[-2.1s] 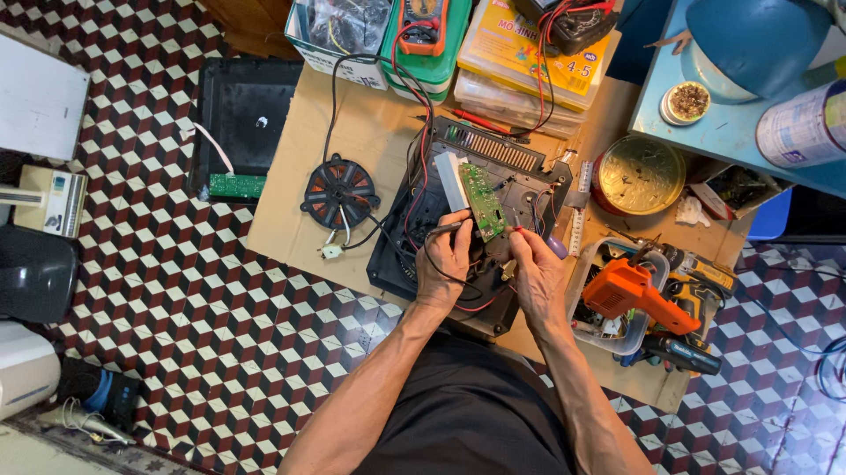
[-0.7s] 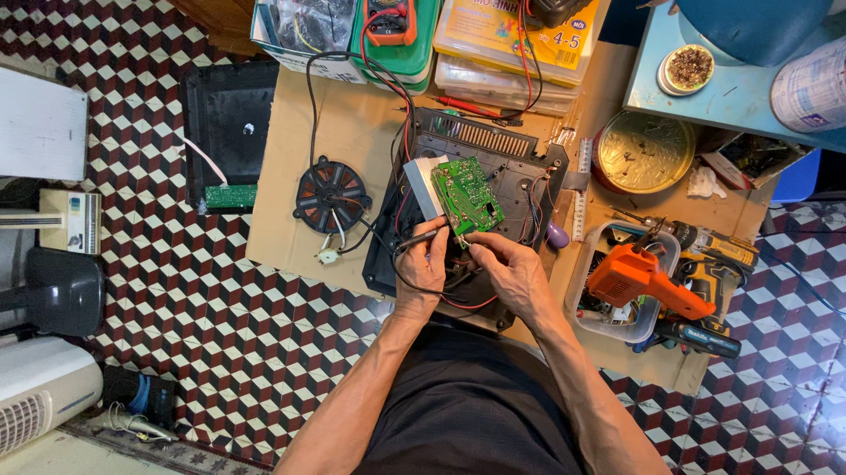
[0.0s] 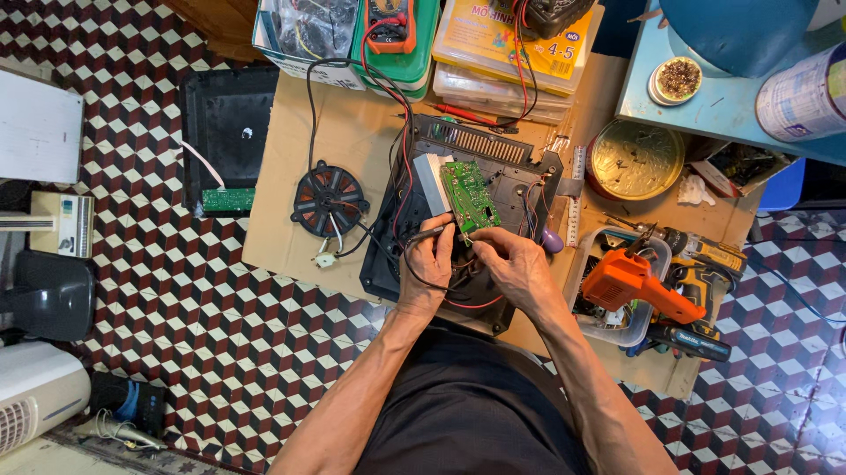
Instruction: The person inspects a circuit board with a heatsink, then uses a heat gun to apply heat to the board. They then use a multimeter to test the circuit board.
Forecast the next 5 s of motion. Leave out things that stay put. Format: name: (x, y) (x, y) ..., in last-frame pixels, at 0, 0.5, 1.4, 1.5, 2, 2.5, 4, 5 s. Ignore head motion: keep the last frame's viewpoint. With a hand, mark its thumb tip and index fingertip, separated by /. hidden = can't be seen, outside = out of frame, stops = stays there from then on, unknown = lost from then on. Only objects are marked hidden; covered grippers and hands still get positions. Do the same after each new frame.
green circuit board with heatsink: (459, 194) (458, 190) (441, 195) stops
black multimeter probe: (428, 234) (439, 227) (437, 230) (438, 229) (441, 231) (440, 232) (445, 230) (448, 234)
right hand: (479, 246)/(477, 237) (467, 254)/(483, 244) (466, 253)/(482, 253) (467, 253)/(483, 253) (471, 254)/(487, 255) (471, 256)/(485, 256) (476, 254)/(490, 253) (482, 255)/(494, 255)

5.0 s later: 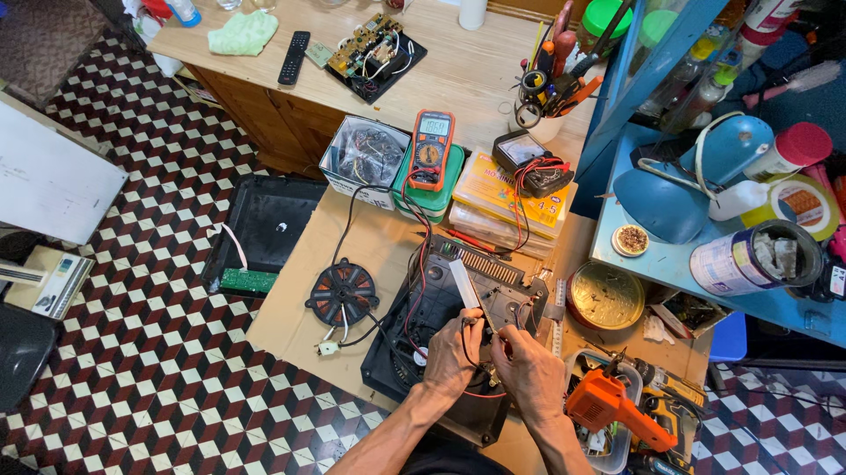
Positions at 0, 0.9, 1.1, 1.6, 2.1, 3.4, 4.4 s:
green circuit board with heatsink: (469, 293) (471, 288) (473, 287) (475, 286) (475, 285) (488, 286) (485, 283)
black multimeter probe: (469, 321) (474, 317) (478, 316) (479, 313) (479, 312) (489, 313) hidden
left hand: (478, 324)/(475, 315) (482, 318)/(480, 311) (485, 316)/(482, 310) (486, 316)/(484, 309) (486, 315)/(484, 307) (498, 317)/(495, 308) unknown
right hand: (495, 340)/(504, 342) (497, 335)/(507, 335) (498, 334)/(508, 333) (500, 331)/(509, 333) (500, 331)/(509, 333) (513, 332)/(526, 333) (511, 329)/(524, 331)

